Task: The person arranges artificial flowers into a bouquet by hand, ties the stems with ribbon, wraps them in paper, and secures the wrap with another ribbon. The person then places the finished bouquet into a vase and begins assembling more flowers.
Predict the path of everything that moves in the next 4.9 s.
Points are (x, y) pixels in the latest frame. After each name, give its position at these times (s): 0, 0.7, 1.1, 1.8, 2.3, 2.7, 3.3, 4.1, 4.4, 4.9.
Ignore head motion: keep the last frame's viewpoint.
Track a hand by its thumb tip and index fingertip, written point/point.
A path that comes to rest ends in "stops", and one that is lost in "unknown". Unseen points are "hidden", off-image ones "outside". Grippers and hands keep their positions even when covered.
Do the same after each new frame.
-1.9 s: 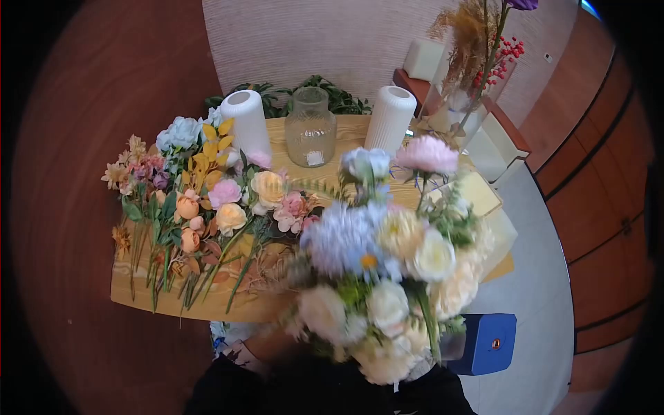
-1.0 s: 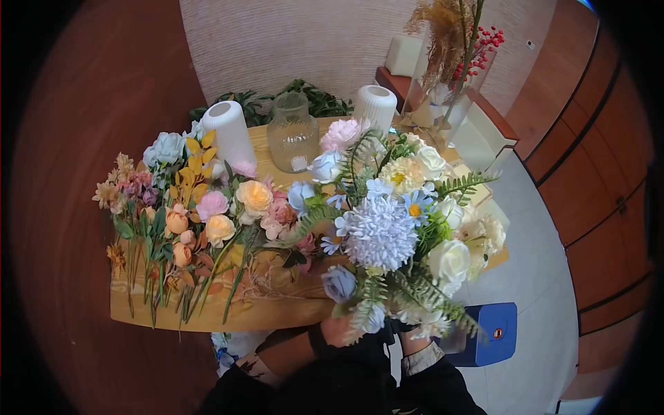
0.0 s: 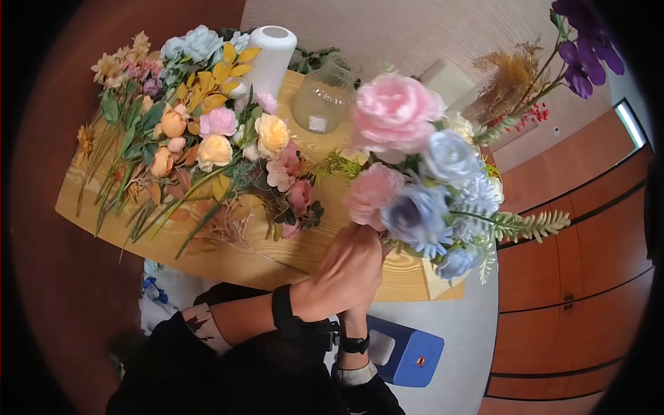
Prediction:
blue and white mixed bouquet: (441, 197) (441, 172) (457, 204) (439, 187) (436, 186) (446, 192) (427, 200) (446, 203) (420, 195) (368, 215)
pink peony stem: (389, 150) (473, 203) (427, 191) (387, 150) (446, 224) (441, 171) (438, 208) (371, 186) (369, 178) (288, 170)
left hand: (375, 263)/(371, 247) (375, 252)/(370, 239) (374, 252)/(376, 231) (375, 240)/(387, 240) (394, 306)/(394, 299) (388, 251)/(388, 237) (358, 284)/(372, 274) (369, 242)/(374, 235) (369, 240)/(377, 236) (319, 291)/(327, 273)
right hand: (359, 270)/(352, 252) (365, 265)/(354, 259) (363, 262)/(350, 253) (362, 254)/(358, 241) (353, 260)/(357, 242) (367, 252)/(353, 252) (362, 253)/(353, 250) (370, 247)/(356, 246) (349, 253)/(344, 251) (357, 261)/(355, 256)

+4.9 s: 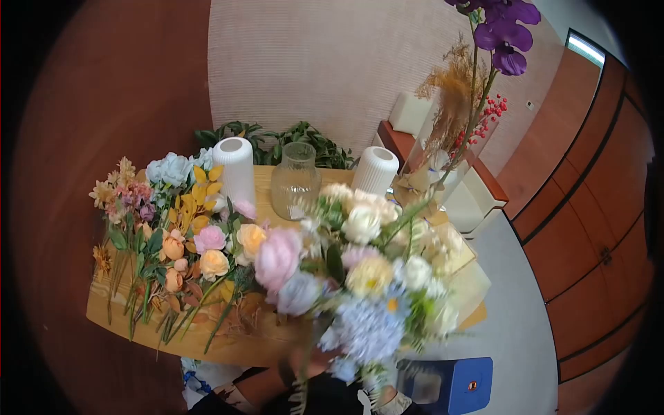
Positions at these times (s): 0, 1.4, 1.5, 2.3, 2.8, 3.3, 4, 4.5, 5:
blue and white mixed bouquet: (363, 280) (408, 252) (418, 269) (420, 308) (417, 276) (407, 272) (429, 274) (423, 267) (423, 259)
peach ranunculus bunch: (171, 261) (171, 261) (171, 261) (171, 261) (171, 261) (172, 254) (133, 237) (71, 228) (68, 196)
light blue rose bunch: (174, 169) (174, 169) (174, 169) (174, 169) (174, 169) (174, 169) (160, 148) (97, 140) (158, 190)
left hand: (334, 357)/(339, 340) (336, 337)/(331, 324) (344, 344)/(340, 330) (389, 378)/(391, 364) (271, 364)/(282, 353) (152, 288)/(142, 278) (133, 257)/(127, 239) (86, 250)/(89, 253) (73, 231)/(75, 231)
right hand: (366, 322)/(363, 318) (295, 306)/(292, 306) (304, 325)/(301, 324) (396, 394)/(388, 392) (378, 343)/(368, 346) (373, 335)/(365, 342) (385, 333)/(371, 340) (387, 329)/(374, 339) (382, 324)/(374, 336)

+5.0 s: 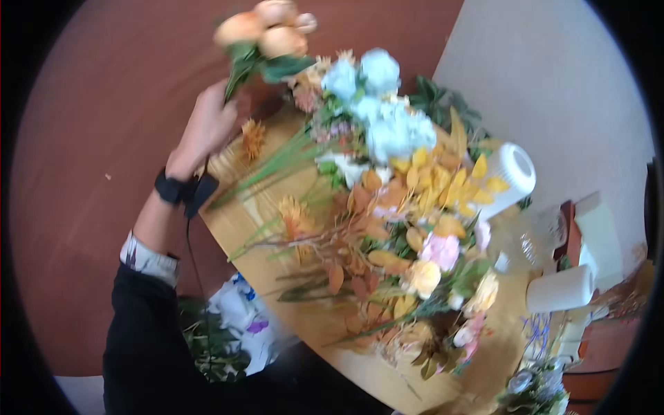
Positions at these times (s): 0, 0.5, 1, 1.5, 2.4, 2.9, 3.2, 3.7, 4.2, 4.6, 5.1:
blue and white mixed bouquet: (534, 390) (537, 391) (536, 392) (533, 394) hidden hidden (532, 372) (535, 387) (535, 390) (536, 389) (530, 393)
peach ranunculus bunch: (261, 44) (290, 123) stops
yellow and brown leaf bunch: (405, 207) (398, 209) (414, 202) (361, 61) (361, 100) (360, 127) stops
white lisianthus stem: hidden hidden hidden (438, 205) (438, 205) (438, 205) (438, 205) (413, 116) (356, 77) (333, 56) (381, 71)
lilac flower stem: (440, 251) (440, 251) (440, 251) (440, 251) (440, 251) (440, 251) (440, 251) (392, 131) (337, 87) (361, 78) (361, 78)
small white rosebud sprig: hidden hidden hidden (362, 214) (362, 214) (362, 214) (362, 214) (359, 198) (334, 151) (344, 203) (344, 203)
left hand: (237, 93)/(239, 95) (300, 237)/(299, 226) (322, 240)/(334, 226) (282, 160)/(287, 172) unknown
right hand: (464, 408)/(449, 410) (438, 401)/(425, 405) outside outside unknown

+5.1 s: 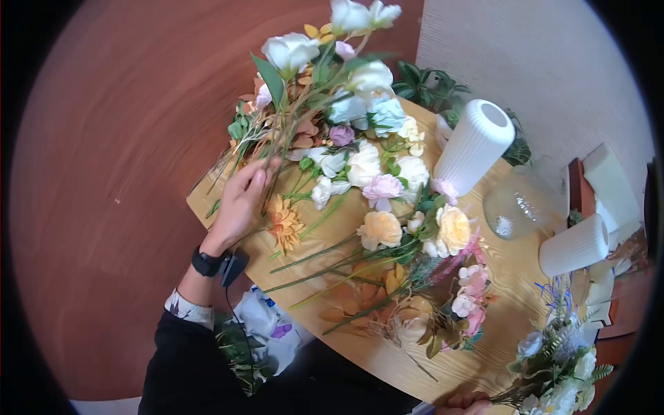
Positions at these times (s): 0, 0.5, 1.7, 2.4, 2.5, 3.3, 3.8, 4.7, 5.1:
blue and white mixed bouquet: (555, 365) (558, 378) (558, 355) (558, 364) (555, 365) (552, 388) (555, 385) stops
white lisianthus stem: (327, 62) (304, 57) (260, 76) (265, 74) stops
small white rosebud sprig: (324, 189) (324, 189) (324, 189) (318, 179) (304, 140) (369, 108) (336, 130) stops
small cream rose stem: (380, 230) (380, 230) (380, 230) (380, 230) (380, 230) (380, 230) (387, 235) (398, 244) (405, 253)
large peach rose stem: (452, 229) (452, 229) (452, 229) (452, 229) (452, 229) (452, 229) (442, 223) (404, 127) (390, 105)
white bud stem: (420, 230) (420, 230) (420, 230) (420, 230) (420, 230) (420, 230) (414, 230) (406, 207) (410, 202)
left hand: (265, 170)/(278, 165) (256, 173)/(263, 164) (231, 147)/(224, 134) (283, 193)/(286, 180) (275, 158)/(281, 147) (338, 147)/(337, 135) (353, 285)/(356, 257) (337, 266)/(344, 265) (337, 258)/(345, 241)

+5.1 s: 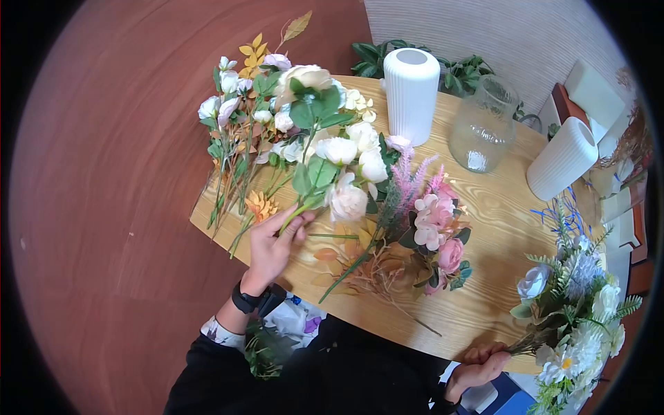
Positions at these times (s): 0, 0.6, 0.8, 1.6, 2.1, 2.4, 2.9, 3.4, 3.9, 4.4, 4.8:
blue and white mixed bouquet: (576, 313) (576, 311) (577, 309) (577, 314) (577, 312) (573, 319) (572, 317) (571, 319) (571, 322) (570, 321) (564, 324)
small cream rose stem: (347, 199) hidden hidden (317, 156) (319, 192) stops
large peach rose stem: (304, 85) (387, 188) (379, 175) (352, 135) (371, 214) stops
white bud stem: (351, 158) (290, 118) (374, 170) (303, 127) (323, 147) (323, 147) (323, 147) (323, 147) hidden hidden hidden
pink lavender bunch: (403, 192) (403, 192) (403, 192) (403, 192) (405, 200) (419, 192) (409, 182) (394, 180) (305, 109) (250, 81) (326, 137)
orange leaf branch: (361, 266) (361, 266) (361, 266) (361, 266) (361, 266) (375, 267) (371, 262) (353, 253) (332, 223) (283, 195) (321, 222)
left hand: (299, 222)/(304, 206) (285, 204)/(290, 202) (319, 228)/(314, 218) (289, 204)/(281, 171) (359, 289)/(359, 257) (360, 282)/(364, 259) (350, 273)/(354, 257) (325, 247)/(328, 237) (284, 225)/(290, 211) (244, 193)/(256, 181) (291, 210)/(288, 189)

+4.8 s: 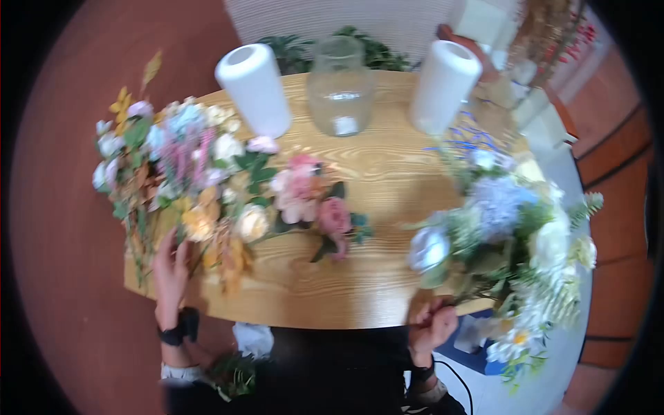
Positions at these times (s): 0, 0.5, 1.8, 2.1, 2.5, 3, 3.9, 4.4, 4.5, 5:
blue and white mixed bouquet: (508, 249) (494, 268) (489, 314) (502, 279) (523, 255) (500, 244) (476, 241) (467, 203) (469, 196) (469, 204)
pink peony stem: hidden (496, 143) (537, 203) (524, 156) (510, 143) (499, 133) (463, 119) hidden hidden hidden
dusty pink rose bunch: (314, 202) (314, 202) (314, 202) (314, 202) (311, 206) (236, 140) (267, 236) (246, 260) (254, 265) (287, 248)
left hand: (184, 245)/(176, 227) (302, 318)/(313, 307) (399, 351)/(423, 311) (394, 332)/(415, 316) (264, 247)/(262, 223) (226, 219)/(232, 200) (280, 252)/(288, 248) (305, 292)/(295, 271) (301, 292)/(291, 274) (304, 298)/(303, 282)
right hand: (448, 308)/(435, 308) (465, 312)/(453, 319) (408, 281)/(408, 286) (408, 285)/(407, 289) (423, 292)/(422, 290) (408, 298)/(416, 278) (394, 297)/(388, 299) (422, 271)/(405, 279) (428, 274)/(409, 282) (433, 282)/(413, 288)

